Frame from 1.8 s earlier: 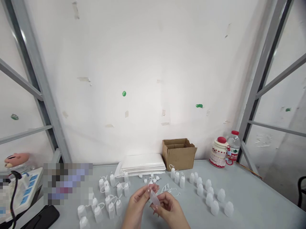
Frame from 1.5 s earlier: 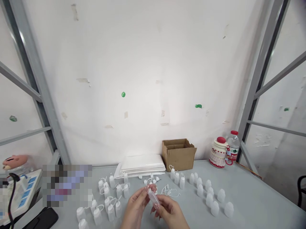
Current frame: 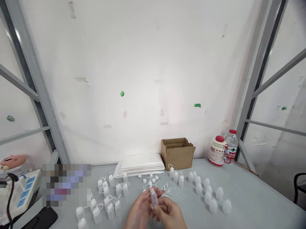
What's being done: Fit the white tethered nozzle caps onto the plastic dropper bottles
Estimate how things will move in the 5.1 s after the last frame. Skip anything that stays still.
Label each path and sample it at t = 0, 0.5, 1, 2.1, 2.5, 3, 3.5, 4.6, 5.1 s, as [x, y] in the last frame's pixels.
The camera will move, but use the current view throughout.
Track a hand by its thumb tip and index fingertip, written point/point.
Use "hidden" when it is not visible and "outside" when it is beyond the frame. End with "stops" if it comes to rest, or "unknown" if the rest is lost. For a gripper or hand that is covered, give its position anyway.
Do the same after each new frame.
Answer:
translucent plastic dropper bottle: [154, 199] [154, 199] [154, 199] [153, 204] [153, 202] [154, 198] [153, 206] [154, 203] [154, 203]
white tethered nozzle cap: [152, 190] [152, 189] [151, 189] [150, 194] [150, 192] [152, 189] [152, 197] [153, 192] [154, 191]
left hand: [150, 191]/[157, 189] [150, 191]/[157, 190] [150, 191]/[159, 189] [152, 196]/[157, 195] [152, 193]/[158, 194] [151, 192]/[159, 191] [150, 196]/[156, 201] [155, 190]/[159, 196] [154, 190]/[159, 190]
right hand: [152, 204]/[151, 207] [154, 203]/[153, 210] [155, 204]/[150, 211] [152, 212]/[149, 207] [151, 206]/[148, 209] [156, 199]/[154, 214] [150, 214]/[148, 202] [150, 210]/[146, 214] [153, 207]/[150, 218]

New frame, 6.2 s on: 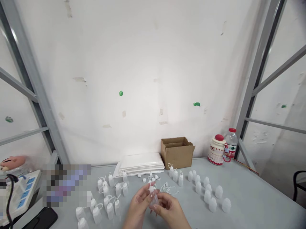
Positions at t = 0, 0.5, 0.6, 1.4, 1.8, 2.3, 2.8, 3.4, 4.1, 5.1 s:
left hand: [153, 190]/[154, 183] [150, 192]/[156, 185] [151, 193]/[156, 185] [153, 194]/[159, 191] [151, 194]/[158, 188] [150, 194]/[157, 190] [150, 193]/[155, 192] [150, 192]/[155, 192] [150, 193]/[157, 191] [152, 195]/[157, 194]
right hand: [150, 206]/[150, 201] [155, 204]/[157, 203] [155, 204]/[157, 203] [158, 202]/[159, 207] [154, 203]/[156, 207] [152, 203]/[154, 208] [151, 206]/[154, 210] [152, 205]/[156, 209] [154, 205]/[159, 212] [153, 206]/[158, 213]

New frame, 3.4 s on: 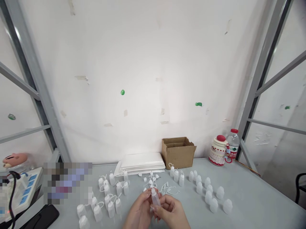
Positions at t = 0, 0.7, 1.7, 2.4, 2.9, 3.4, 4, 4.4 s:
translucent plastic dropper bottle: [155, 200] [157, 198] [156, 199] [156, 198] [156, 198] [156, 196] [163, 184] [161, 187]
left hand: [151, 191]/[156, 191] [151, 192]/[158, 191] [153, 195]/[158, 194] [149, 191]/[159, 189] [149, 190]/[156, 185] [153, 188]/[157, 187] [144, 197]/[151, 190] [143, 196]/[150, 195]
right hand: [153, 205]/[157, 209] [156, 204]/[160, 211] [155, 205]/[159, 212] [155, 203]/[160, 209] [153, 206]/[156, 204] [155, 202]/[158, 204] [161, 189]/[161, 192] [160, 191]/[160, 195]

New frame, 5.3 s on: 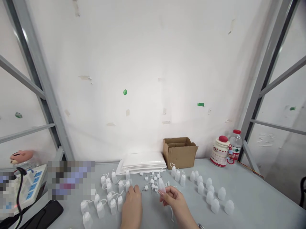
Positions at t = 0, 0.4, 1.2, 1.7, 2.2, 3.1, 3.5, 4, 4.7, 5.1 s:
translucent plastic dropper bottle: [162, 186] [161, 187] [158, 195] stops
left hand: [135, 194]/[138, 192] [135, 196]/[141, 192] [149, 187]/[151, 184] [153, 187]/[153, 184] stops
right hand: [160, 190]/[161, 194] [160, 190]/[161, 195] [162, 196]/[160, 198] [165, 196]/[160, 197] [164, 198]/[159, 197] [164, 200]/[158, 197] [164, 197]/[160, 194] [162, 197]/[160, 193] [162, 197]/[161, 193] [160, 198]/[154, 191]

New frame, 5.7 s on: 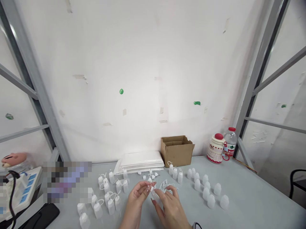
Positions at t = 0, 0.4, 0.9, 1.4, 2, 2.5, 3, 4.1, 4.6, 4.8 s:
translucent plastic dropper bottle: [155, 194] [156, 194] [155, 195] [157, 196] [157, 196] [157, 195] [156, 194] [153, 186] [157, 192] [157, 191]
white tethered nozzle cap: [151, 188] [152, 187] [152, 188] [153, 189] [152, 189] [152, 188] [151, 188] [150, 180] [151, 185] [153, 184]
left hand: [151, 186]/[150, 185] [151, 185]/[150, 185] [151, 186]/[151, 186] [153, 187]/[151, 187] [151, 186]/[150, 186] [152, 185]/[150, 185] [149, 185]/[148, 185] [148, 182]/[148, 178] [154, 189]/[156, 180] [155, 191]/[157, 181]
right hand: [157, 198]/[154, 190] [157, 198]/[156, 191] [157, 199]/[154, 190] [157, 199]/[155, 190] [156, 200]/[158, 196] [157, 188]/[156, 199] [154, 194]/[157, 198] [157, 188]/[155, 196] [154, 195]/[156, 194] [154, 195]/[157, 196]

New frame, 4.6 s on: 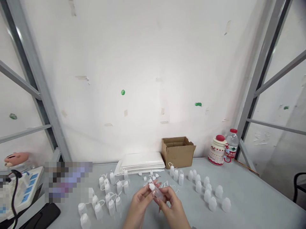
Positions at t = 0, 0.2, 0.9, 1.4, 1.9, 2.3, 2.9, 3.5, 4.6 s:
left hand: [155, 191]/[157, 181] [156, 192]/[158, 182] [153, 190]/[159, 184] [153, 190]/[159, 186] [154, 191]/[159, 189] [158, 198]/[161, 187] [154, 191]/[160, 186] [152, 191]/[160, 186] [155, 193]/[159, 192]
right hand: [155, 196]/[157, 195] [155, 197]/[158, 198] [156, 196]/[158, 199] [156, 199]/[158, 202] [156, 200]/[158, 204] [157, 199]/[159, 203] [155, 200]/[158, 203] [156, 200]/[159, 202] [157, 201]/[156, 205]

